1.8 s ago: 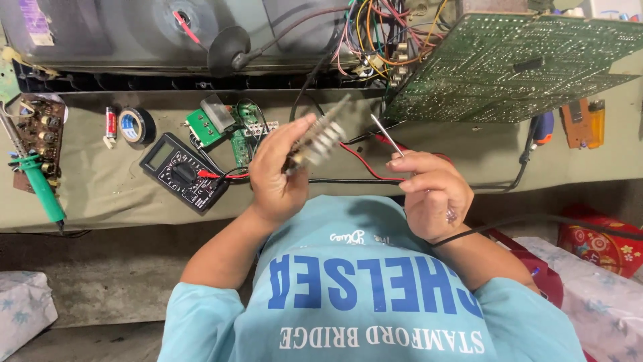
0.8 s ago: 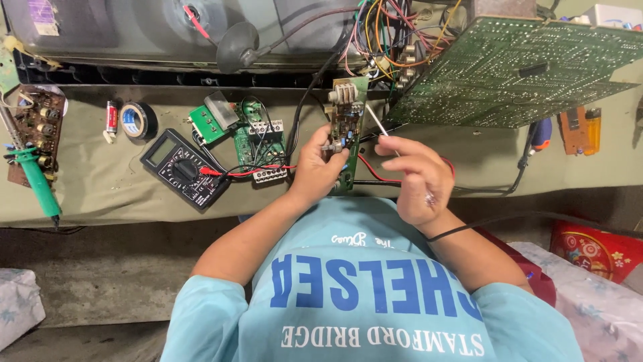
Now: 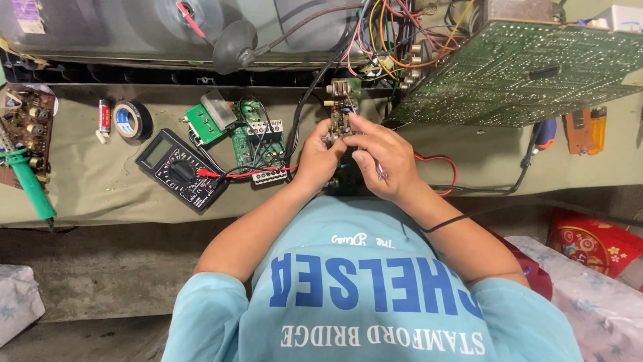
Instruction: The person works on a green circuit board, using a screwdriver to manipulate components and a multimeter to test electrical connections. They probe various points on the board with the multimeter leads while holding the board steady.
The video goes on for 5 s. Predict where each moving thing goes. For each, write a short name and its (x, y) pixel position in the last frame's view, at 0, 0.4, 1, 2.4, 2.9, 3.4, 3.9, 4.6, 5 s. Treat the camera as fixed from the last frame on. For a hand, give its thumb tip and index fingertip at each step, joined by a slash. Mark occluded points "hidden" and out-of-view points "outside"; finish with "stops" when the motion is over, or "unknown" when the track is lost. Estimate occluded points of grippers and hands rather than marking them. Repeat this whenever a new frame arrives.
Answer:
thin screwdriver with clear handle: (366, 138) (369, 132) (362, 132) (354, 129) (349, 122) stops
right hand: (357, 152)/(346, 139) (364, 137)/(350, 127) (358, 140)/(347, 137) (342, 141)/(345, 141) (334, 142)/(352, 145) (334, 148)/(351, 150) (332, 148)/(351, 150) (333, 142)/(351, 146) (331, 148)/(351, 151)

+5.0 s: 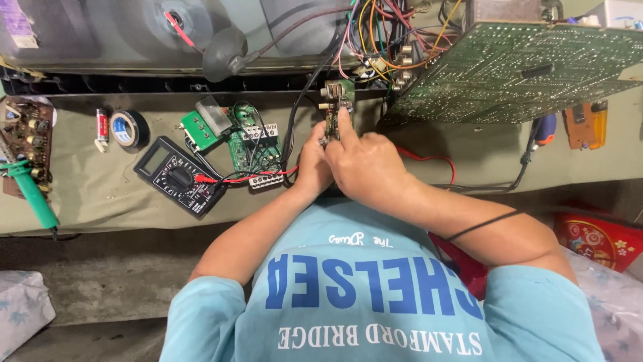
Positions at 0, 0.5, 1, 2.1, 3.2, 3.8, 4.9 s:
left hand: (337, 136)/(334, 124) (339, 139)/(332, 122) (344, 141)/(336, 122) stops
right hand: (325, 154)/(345, 156) (326, 157)/(336, 155) (331, 147)/(340, 148) (327, 152)/(340, 156) (334, 148)/(342, 152) (338, 155)/(346, 159) (337, 153)/(346, 156)

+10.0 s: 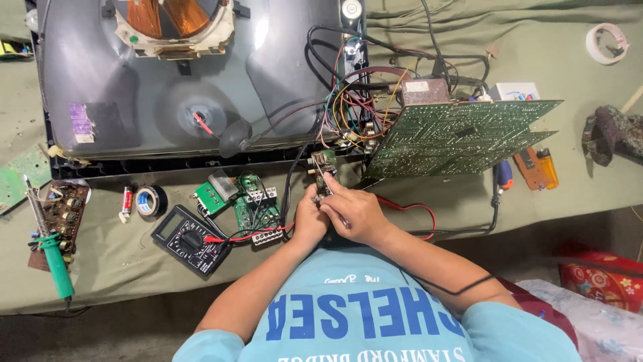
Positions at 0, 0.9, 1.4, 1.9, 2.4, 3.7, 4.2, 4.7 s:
thin screwdriver with clear handle: (331, 192) (330, 193) (332, 195) (331, 194) (345, 203) (334, 193) stops
right hand: (326, 205)/(324, 205) (326, 209)/(323, 208) (327, 210)/(322, 211) (325, 207)/(323, 206) (339, 213)/(335, 213) (325, 204)/(327, 203) (327, 201)/(328, 203) (326, 198)/(328, 199)

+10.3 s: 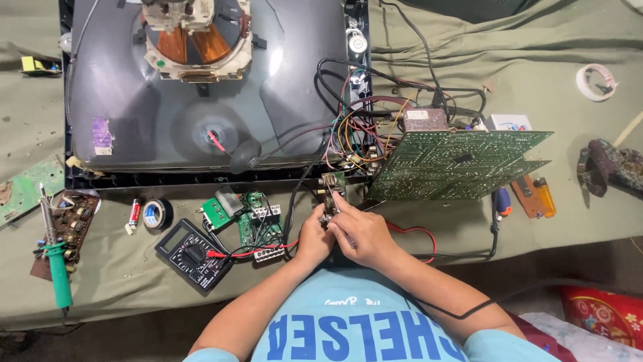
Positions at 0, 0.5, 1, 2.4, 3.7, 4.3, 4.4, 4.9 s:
narrow green circuit board with switches: (331, 207) (331, 207) (333, 208) (335, 213) (326, 212) (317, 207) stops
thin screwdriver with clear handle: (339, 211) (339, 213) (338, 211) (342, 230) (405, 225) (366, 217) (352, 215) hidden
left hand: (340, 222)/(336, 201) (341, 222)/(335, 201) (338, 223)/(335, 204) (339, 217)/(333, 205) (320, 219)/(321, 204) (319, 213)/(315, 200) (320, 213)/(316, 200) (325, 215)/(322, 203)
right hand: (334, 224)/(335, 228) (334, 227)/(337, 231) (328, 227)/(338, 229) (332, 245)/(342, 247) (425, 227)/(405, 228) (359, 231)/(359, 227) (353, 234)/(356, 225) (386, 233)/(393, 229)

